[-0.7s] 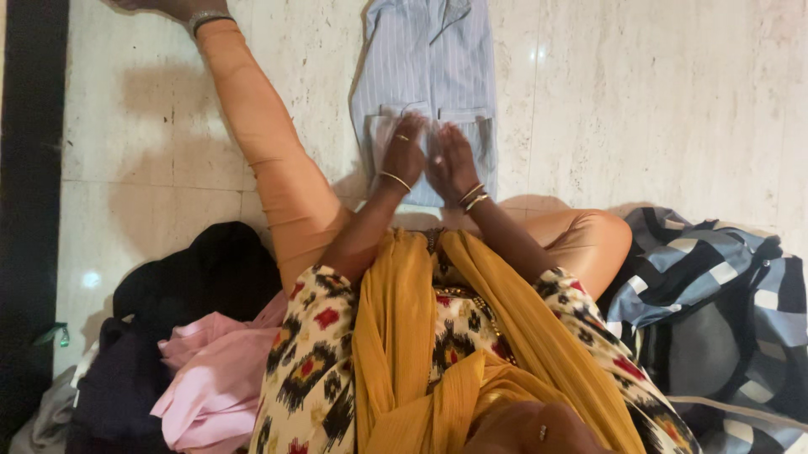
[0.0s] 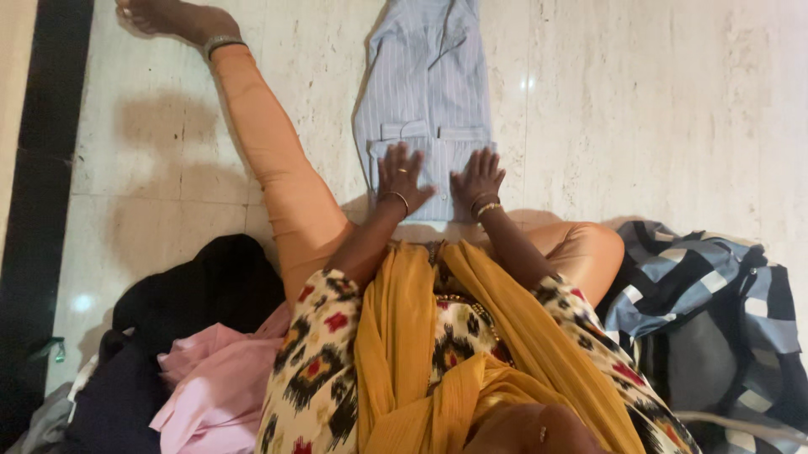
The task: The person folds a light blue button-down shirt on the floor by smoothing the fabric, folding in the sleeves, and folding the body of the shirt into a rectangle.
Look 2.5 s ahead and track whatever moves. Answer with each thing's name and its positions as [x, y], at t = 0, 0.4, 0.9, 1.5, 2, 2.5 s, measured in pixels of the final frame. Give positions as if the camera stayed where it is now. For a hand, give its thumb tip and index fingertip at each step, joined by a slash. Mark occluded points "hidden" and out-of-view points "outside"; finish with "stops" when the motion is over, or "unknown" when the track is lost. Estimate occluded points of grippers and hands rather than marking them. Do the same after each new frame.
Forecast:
left hand: [435, 190]/[420, 150] [432, 189]/[435, 166] [418, 174]/[421, 164] [396, 158]/[392, 149] [382, 151]/[378, 149] [372, 145]/[371, 136]
right hand: [452, 174]/[476, 147] [439, 204]/[441, 177] [457, 187]/[445, 172] [478, 168]/[479, 160] [478, 169]/[481, 171] [482, 161]/[482, 165]

